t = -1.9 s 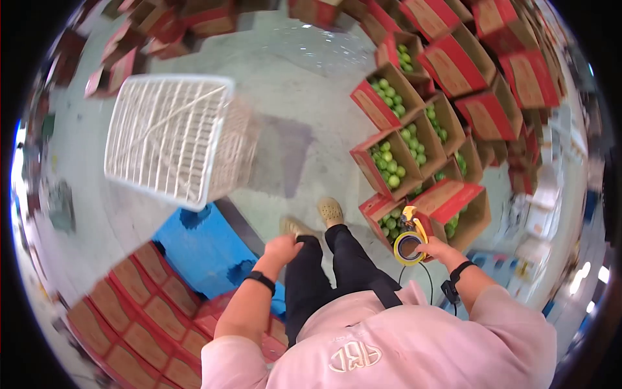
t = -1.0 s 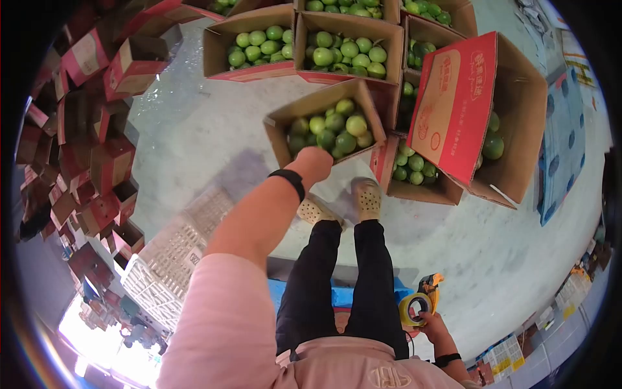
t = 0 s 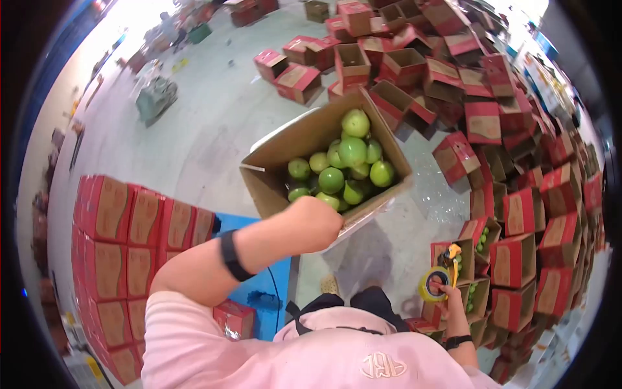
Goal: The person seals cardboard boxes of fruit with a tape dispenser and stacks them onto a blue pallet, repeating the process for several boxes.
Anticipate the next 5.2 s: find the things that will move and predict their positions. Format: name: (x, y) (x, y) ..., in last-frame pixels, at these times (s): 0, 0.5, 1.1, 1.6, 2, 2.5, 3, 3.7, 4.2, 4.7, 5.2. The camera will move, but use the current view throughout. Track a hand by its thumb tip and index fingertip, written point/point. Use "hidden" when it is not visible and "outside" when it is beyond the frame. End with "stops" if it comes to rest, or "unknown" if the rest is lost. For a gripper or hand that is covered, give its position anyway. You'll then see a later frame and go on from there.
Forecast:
yellow tape dispenser: (440, 275) (396, 129) (335, 75) (320, 106) (332, 142) (251, 124) (238, 170) (359, 162) (274, 148) (378, 205) (418, 293)
red cardboard fruit box: (328, 163) (310, 180) (318, 193) (313, 185) (311, 179) (311, 178) (317, 178) (310, 171) (336, 192) (339, 194) (333, 182)
left hand: (327, 233)/(318, 234) (312, 216)/(306, 212) (324, 199)/(325, 172) (291, 167)/(273, 154) (274, 170)/(261, 170) (321, 200)/(297, 170) (318, 198)/(297, 171) (283, 190)/(264, 179) (326, 233)/(317, 198) (327, 231)/(318, 196) (374, 234)/(380, 223)
right hand: (442, 287)/(441, 283) (402, 149)/(399, 132) (339, 104)/(339, 86) (337, 122)/(326, 105) (349, 150)/(338, 127) (252, 124)/(249, 113) (228, 178)/(232, 168) (364, 168)/(352, 157) (261, 147)/(268, 139) (373, 202)/(377, 188) (418, 295)/(429, 287)

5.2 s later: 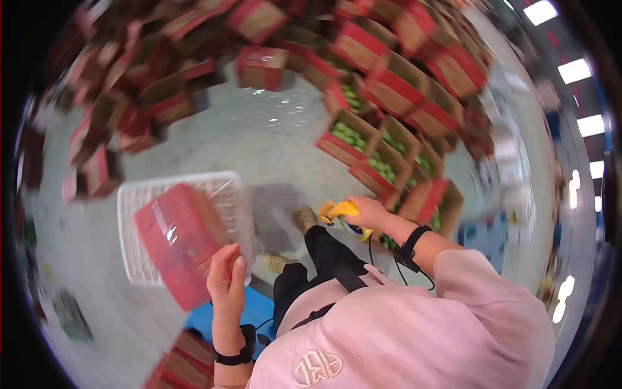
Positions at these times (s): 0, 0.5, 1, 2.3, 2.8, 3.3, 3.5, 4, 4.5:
yellow tape dispenser: (345, 218) (418, 326) hidden (368, 158) (105, 249) hidden (79, 221) (76, 200) (105, 268)
red cardboard fruit box: (431, 206) (431, 206) (430, 204) (133, 268) (130, 275) (155, 252) (150, 280) (159, 251) (160, 247)
left hand: (243, 262)/(236, 248) (438, 236)/(424, 234) (454, 231)/(441, 228) (189, 370)/(172, 360) (147, 378)/(135, 371) (154, 294)/(125, 248) (153, 388)/(163, 360) (93, 312)/(91, 302) (97, 309)/(92, 298)
right hand: (347, 221)/(348, 201) (417, 320)/(422, 320) (382, 344)/(379, 347) (399, 171)/(372, 158) (143, 211)/(89, 194) unknown

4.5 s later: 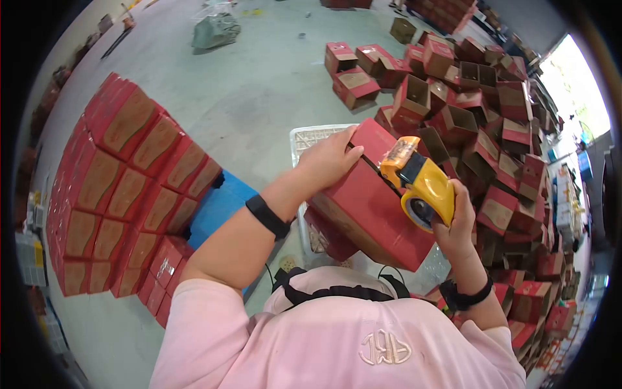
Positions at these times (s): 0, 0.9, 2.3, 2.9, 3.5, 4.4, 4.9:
yellow tape dispenser: (418, 185) (317, 135) (397, 103) (429, 281) (482, 187) (434, 236) (426, 200)
red cardboard fruit box: (328, 236) (328, 236) (328, 236) hidden hidden (368, 237) (384, 226)
red cardboard fruit box: (374, 197) (359, 196) (383, 216) (388, 213) (385, 204) (325, 168) (320, 218)
left hand: (364, 145)/(353, 129) (378, 228)/(388, 190) (358, 283)/(386, 247) (357, 276)/(381, 233) (305, 183)/(324, 176) (302, 140)/(309, 152) (281, 199)/(290, 205)
right hand: (452, 201)/(467, 175) (295, 121)/(305, 111) (381, 84)/(395, 85) (436, 282)/(440, 265) (480, 192)/(466, 176) (429, 238)/(416, 235) (421, 205)/(408, 204)

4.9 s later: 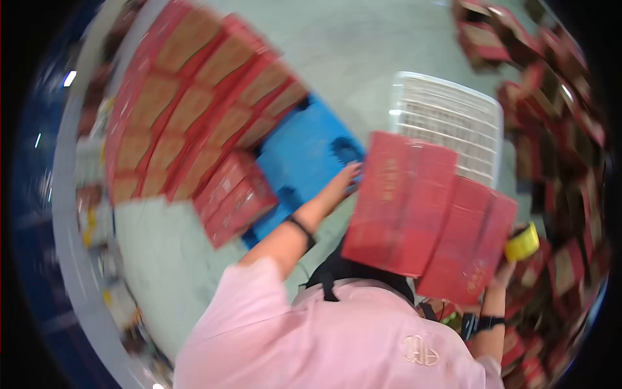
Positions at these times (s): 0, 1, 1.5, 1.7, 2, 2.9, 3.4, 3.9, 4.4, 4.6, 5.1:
yellow tape dispenser: (522, 243) (242, 216) (148, 205) (153, 204) (188, 199) (190, 202) (188, 192) (190, 213) (207, 215) (224, 242) (264, 328)
red cardboard fruit box: (466, 241) (276, 243) (185, 222) (175, 216) (176, 213) (179, 208) stops
red cardboard fruit box: (400, 204) (236, 273) (194, 267) (195, 234) stops
left hand: (360, 166)/(371, 172) (224, 285)/(232, 278) (191, 282)/(193, 274) (189, 252)/(200, 244) (191, 256)/(203, 252) (169, 219)/(178, 215) (172, 220)/(180, 216) (199, 242)/(207, 238) (198, 257)/(205, 258) (189, 258)/(192, 257) (198, 247)/(197, 249)
right hand: (515, 246)/(503, 233) (242, 222)/(246, 223) (150, 209)/(156, 210) (156, 207)/(160, 205) (189, 205)/(193, 203) (189, 206)/(194, 204) (188, 200)/(194, 196) (189, 215)/(196, 212) (206, 222)/(209, 221) (222, 248)/(227, 251) (258, 331)/(262, 329)

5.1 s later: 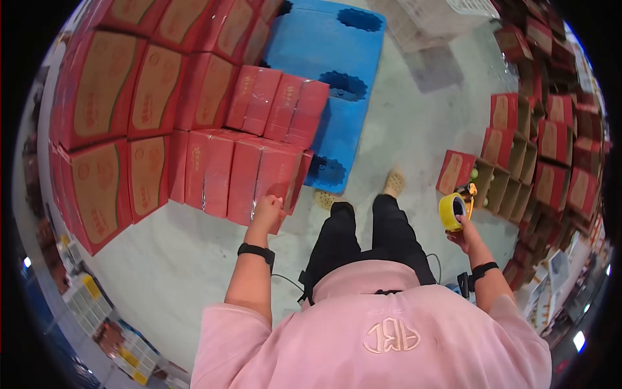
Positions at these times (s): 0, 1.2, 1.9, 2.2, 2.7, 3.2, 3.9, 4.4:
yellow tape dispenser: (457, 207) (461, 265) (394, 266) (406, 268) (484, 246) (538, 164) outside hidden
red cardboard fruit box: (459, 175) (459, 175) (454, 177) (455, 158) (485, 69) outside outside (478, 2)
left hand: (280, 198)/(280, 206) (440, 178)/(432, 171) (462, 172)/(461, 170) (463, 166)/(460, 162) (522, 75)/(513, 74) outside unknown
right hand: (457, 216)/(451, 219) (460, 274)/(457, 272) (396, 272)/(391, 272) (408, 274)/(403, 274) (484, 253)/(481, 253) (540, 172)/(538, 171) unknown

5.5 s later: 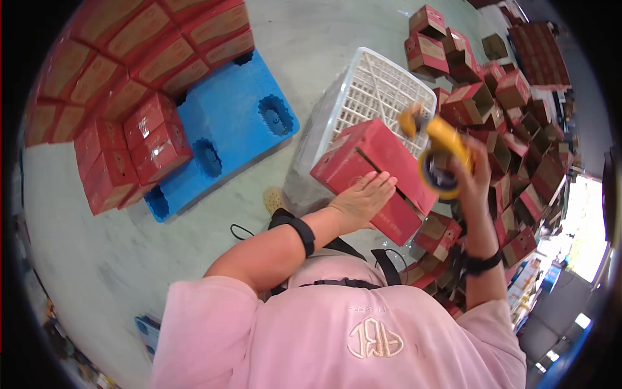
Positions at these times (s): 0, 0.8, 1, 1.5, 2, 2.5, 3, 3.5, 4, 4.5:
yellow tape dispenser: (437, 151) (393, 175) (435, 219) (441, 217) (379, 121) (409, 272) (379, 302) (281, 333) (249, 301) (266, 306)
red cardboard fruit box: (374, 180) (377, 180) (378, 178) (385, 180) (381, 198) (390, 193) (401, 180) (401, 180) hidden hidden
red cardboard fruit box: (359, 288) (359, 288) (359, 288) (359, 288) (359, 288) (359, 288) (359, 288) (359, 288) (358, 289) (374, 290)
left hand: (372, 229)/(392, 187) (366, 223)/(382, 200) (366, 223)/(381, 203) (357, 203)/(345, 173) (352, 249)/(384, 218) (356, 239)/(391, 209) (366, 219)/(404, 202) (364, 294)/(368, 287) (358, 287)/(362, 287) (372, 295)/(375, 290)
right hand: (448, 160)/(457, 138) (407, 180)/(404, 152) (445, 244)/(449, 217) (433, 212)/(436, 200) (372, 104)/(376, 100) (417, 269)/(424, 254) (381, 302)/(385, 299) (281, 337)/(277, 338) (246, 309)/(243, 304) (262, 314)/(259, 309)

